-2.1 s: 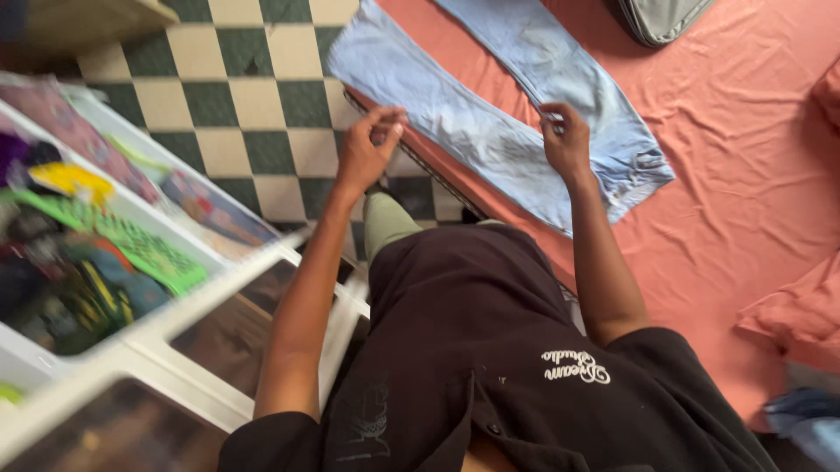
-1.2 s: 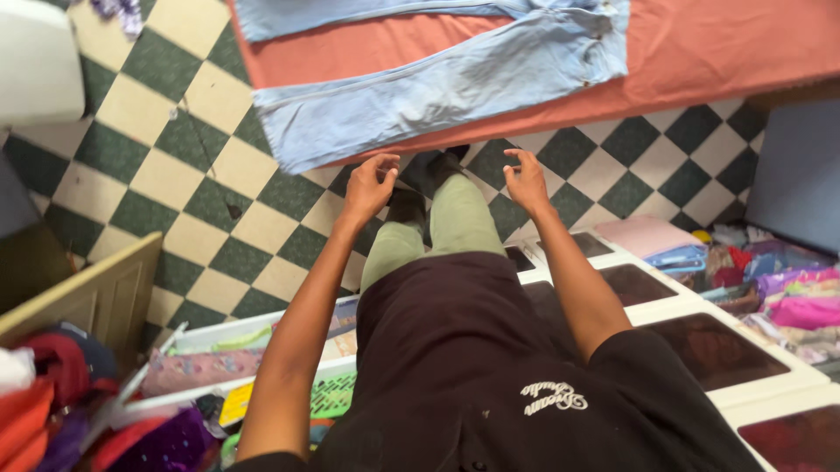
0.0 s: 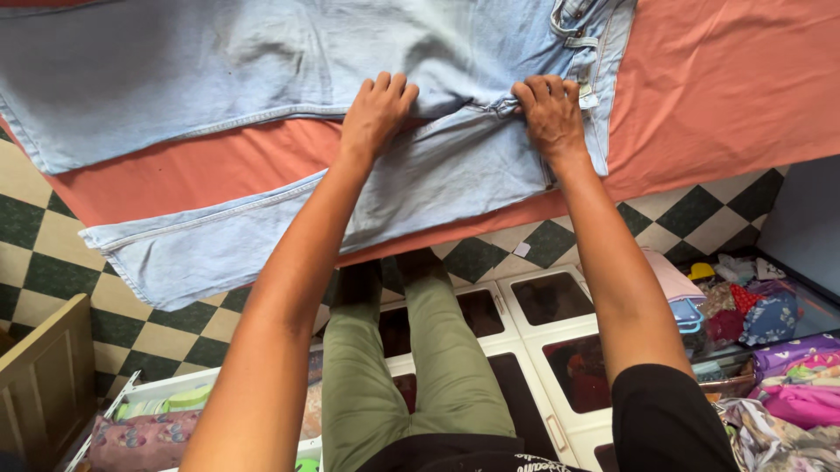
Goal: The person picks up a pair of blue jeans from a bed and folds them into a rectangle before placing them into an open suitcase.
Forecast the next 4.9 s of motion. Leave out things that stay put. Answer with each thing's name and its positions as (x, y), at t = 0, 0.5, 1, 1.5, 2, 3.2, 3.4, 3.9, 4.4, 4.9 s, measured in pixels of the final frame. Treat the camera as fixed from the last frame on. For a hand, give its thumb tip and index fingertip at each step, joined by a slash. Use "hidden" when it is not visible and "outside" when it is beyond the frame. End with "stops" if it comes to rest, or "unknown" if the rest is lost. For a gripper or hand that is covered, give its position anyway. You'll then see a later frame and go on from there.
light blue jeans: (361, 98) (344, 101) (320, 103) (329, 98) (323, 98) (323, 98) (320, 113) (267, 187) (340, 205) (387, 202)
left hand: (396, 107)/(403, 98) (319, 112)/(327, 90) (214, 135)/(213, 108) (176, 147)/(177, 127) (188, 88)/(135, 33) (94, 30)/outside (90, 63)/(79, 23) (71, 261)/(79, 264) (184, 300)/(180, 295) (236, 301)/(217, 285)
right hand: (520, 106)/(515, 90) (519, 104)/(516, 85) (523, 111)/(524, 78) (281, 131)/(276, 78) (225, 82)/(226, 25) (235, 72)/(238, 16) (243, 75)/(249, 16) (324, 152)/(309, 153) (324, 259)/(316, 262) (348, 268)/(339, 263)

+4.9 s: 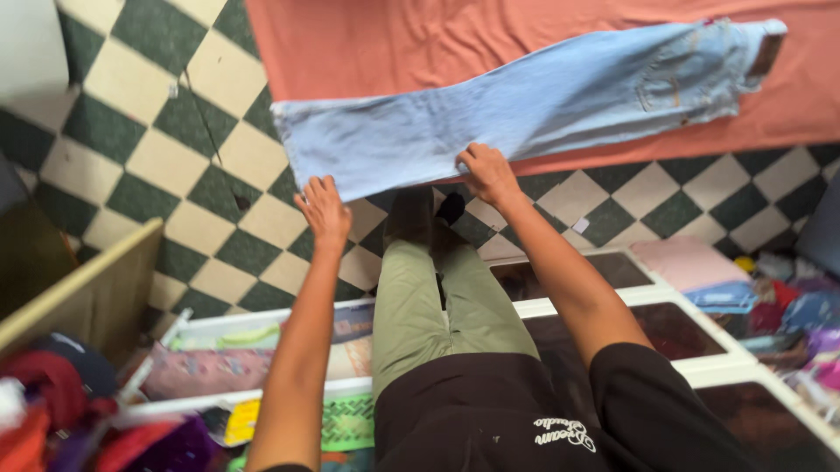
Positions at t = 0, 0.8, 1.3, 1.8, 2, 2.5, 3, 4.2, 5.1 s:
light blue jeans: (518, 108) (569, 106) (592, 93) (599, 79) (583, 88) (641, 50) (644, 49) (553, 69) (596, 47)
left hand: (343, 206)/(332, 183) (611, 154)/(627, 136) (611, 146)/(624, 126) outside/(621, 13) (643, 30)/(618, 36) outside outside (380, 144)/(355, 137) (460, 121)/(436, 101)
right hand: (466, 174)/(461, 166) (744, 106)/(729, 114) (748, 106)/(756, 110) (798, 19)/(808, 7) (784, 19)/(787, 25) outside (674, 51)/(709, 9) (472, 78)/(500, 46) (411, 93)/(424, 83)

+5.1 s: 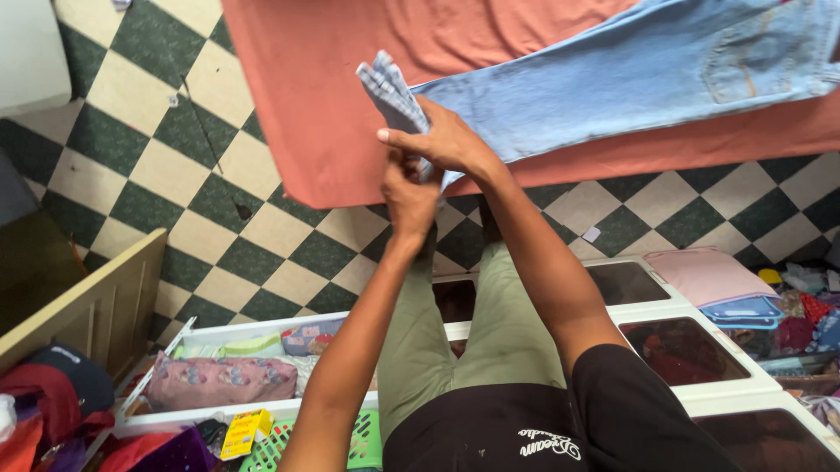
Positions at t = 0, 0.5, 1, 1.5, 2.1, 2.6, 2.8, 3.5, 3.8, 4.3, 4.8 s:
light blue jeans: (591, 85) (681, 62) (680, 52) (694, 40) (685, 38) (693, 44) (668, 43) (681, 47) (649, 65) (655, 53) (631, 54)
left hand: (443, 160)/(418, 139) (571, 164)/(571, 99) (567, 152)/(573, 92) (572, 102)/(558, 46) (540, 97)/(501, 83) (533, 101)/(523, 91) (521, 96)/(513, 74) (592, 139)/(579, 89) (575, 134)/(613, 81) (644, 85)/(652, 27) (621, 82)/(624, 28)
right hand: (389, 133)/(405, 117) (669, 66)/(670, 47) (678, 55)/(688, 33) (587, 60)/(622, 12) (578, 60)/(616, 9) (532, 72)/(569, 62) (512, 59)/(545, 53) (734, 48)/(716, 50) (724, 75)/(720, 62) (670, 59)/(709, 22) (640, 62)/(683, 20)

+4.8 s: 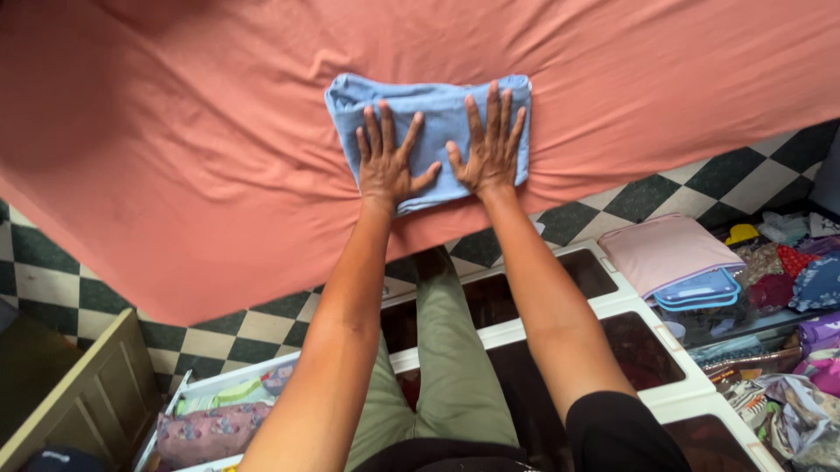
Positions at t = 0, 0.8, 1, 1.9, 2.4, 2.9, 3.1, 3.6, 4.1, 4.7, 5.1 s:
light blue jeans: (433, 139) (439, 133) (437, 136) (420, 147) (364, 303) outside outside outside outside outside outside
left hand: (439, 164)/(417, 113) (440, 167)/(421, 121) (441, 168)/(422, 122) (407, 188)/(399, 168) (383, 403)/(364, 347) outside outside outside outside outside outside
right hand: (448, 143)/(471, 96) (455, 139)/(475, 99) (456, 140)/(476, 99) (452, 141)/(468, 95) (444, 303)/(438, 273) outside/(455, 459) outside outside outside outside outside

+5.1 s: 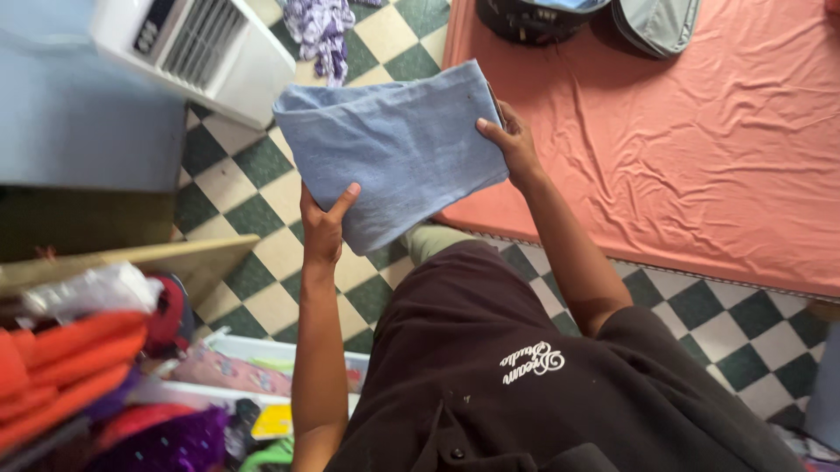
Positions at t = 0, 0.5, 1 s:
light blue jeans: (391, 153) (420, 129) (535, 119)
left hand: (358, 187)/(330, 155) (376, 145)/(355, 116) (482, 122)/(463, 97)
right hand: (481, 125)/(479, 99) (510, 126)/(515, 107) (614, 128)/(618, 113)

